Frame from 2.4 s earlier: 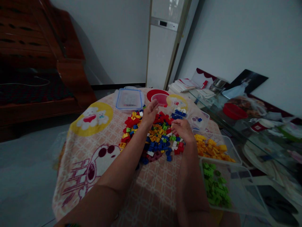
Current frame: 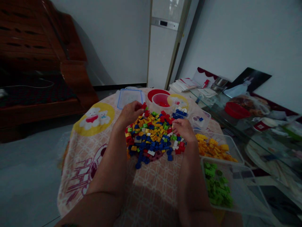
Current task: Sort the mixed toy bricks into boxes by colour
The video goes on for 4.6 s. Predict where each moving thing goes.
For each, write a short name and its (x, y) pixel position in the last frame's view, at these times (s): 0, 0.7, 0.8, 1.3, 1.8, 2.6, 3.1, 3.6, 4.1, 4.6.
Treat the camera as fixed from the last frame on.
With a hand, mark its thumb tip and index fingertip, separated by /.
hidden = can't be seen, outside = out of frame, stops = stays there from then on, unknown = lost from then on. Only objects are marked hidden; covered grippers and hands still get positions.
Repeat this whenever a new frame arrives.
red toy brick: (144, 106) (156, 108) (157, 110) hidden hidden hidden hidden hidden hidden hidden
red toy brick: hidden hidden hidden hidden hidden (152, 118) (158, 119) hidden hidden hidden
left hand: (143, 111)/(143, 110) (157, 113)/(157, 108) (158, 114)/(157, 109) (161, 112)/(158, 102) (149, 116)/(150, 116) (148, 121)/(151, 122) (156, 120)/(159, 119) (154, 109)/(155, 102) (140, 116)/(141, 115) (137, 108)/(138, 103)
right hand: (173, 125)/(171, 125) (174, 124)/(172, 125) (174, 124)/(171, 125) (174, 125)/(171, 125) (173, 125)/(171, 126) (174, 125)/(171, 126) (174, 125)/(171, 125) (175, 125)/(173, 124) (177, 129)/(175, 131) (173, 130)/(172, 130)

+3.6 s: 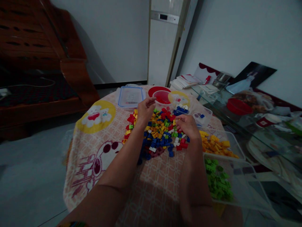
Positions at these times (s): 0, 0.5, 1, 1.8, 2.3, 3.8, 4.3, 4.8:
handful of blue bricks: hidden (155, 143) (155, 143) (155, 143) (160, 137) hidden hidden hidden
handful of blue and white bricks: hidden hidden hidden hidden hidden (166, 141) (171, 128) hidden
left hand: (154, 106)/(156, 99) (141, 114)/(142, 112) (138, 105)/(139, 100) (145, 155)/(140, 135) (155, 143)/(160, 127) (162, 147)/(164, 135) (168, 133)/(171, 123) (164, 112)/(163, 108)
right hand: (176, 122)/(173, 121) (178, 126)/(176, 128) (174, 127)/(172, 127) (168, 156)/(172, 142) (158, 147)/(162, 134) (166, 150)/(167, 136) (170, 134)/(172, 123) (179, 120)/(177, 117)

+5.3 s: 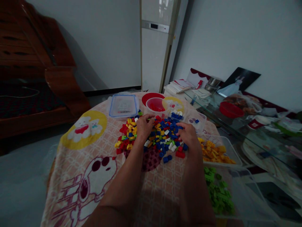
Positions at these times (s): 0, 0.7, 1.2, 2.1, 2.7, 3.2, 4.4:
blue toy brick: hidden hidden hidden hidden hidden (174, 113) (193, 116)
left hand: (153, 118)/(155, 116) (170, 126)/(171, 120) (167, 125)/(169, 121) (159, 121)/(162, 118) (156, 121)/(159, 119) stops
right hand: (179, 130)/(174, 124) (170, 128)/(168, 119) (167, 128)/(164, 124) (190, 123)/(192, 117) (183, 118)/(182, 114) (176, 117)/(173, 111) (194, 119)/(191, 117)

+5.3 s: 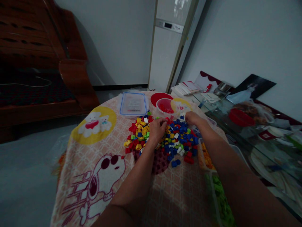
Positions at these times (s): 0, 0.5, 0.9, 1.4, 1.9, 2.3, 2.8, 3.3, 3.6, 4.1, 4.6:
blue toy brick: hidden hidden (182, 117) (194, 116) hidden hidden hidden hidden hidden hidden hidden
blue toy brick: hidden hidden hidden hidden hidden hidden (183, 117) (181, 117) (181, 117) (180, 117) (196, 115)
right hand: (188, 122)/(186, 121) (203, 120)/(201, 118) (185, 117)/(182, 116) (195, 115)/(194, 115) (191, 121)/(188, 122) (188, 126)/(184, 125) (184, 124)/(182, 120) (183, 123)/(182, 119) (182, 123)/(181, 120) (183, 122)/(181, 122) (193, 120)/(192, 116)

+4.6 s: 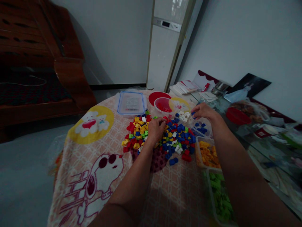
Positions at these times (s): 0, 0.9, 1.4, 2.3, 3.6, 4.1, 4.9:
right hand: (190, 119)/(190, 115) (178, 116)/(178, 117) (201, 119)/(201, 120) (176, 124)/(175, 122) (205, 118)/(203, 117) (193, 128)/(191, 128) (196, 126)/(194, 122)

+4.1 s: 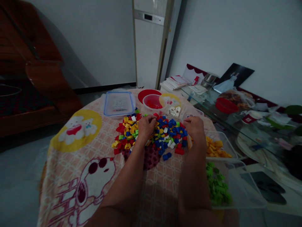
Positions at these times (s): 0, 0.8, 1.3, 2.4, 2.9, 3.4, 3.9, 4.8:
blue toy brick: hidden hidden hidden hidden hidden (172, 125) (185, 117) hidden
right hand: (183, 122)/(182, 123) (187, 119)/(185, 116) (175, 122)/(174, 119) (184, 118)/(182, 116) (173, 126)/(169, 125) (173, 125)/(170, 126) (189, 117)/(186, 115) (167, 125)/(163, 122)

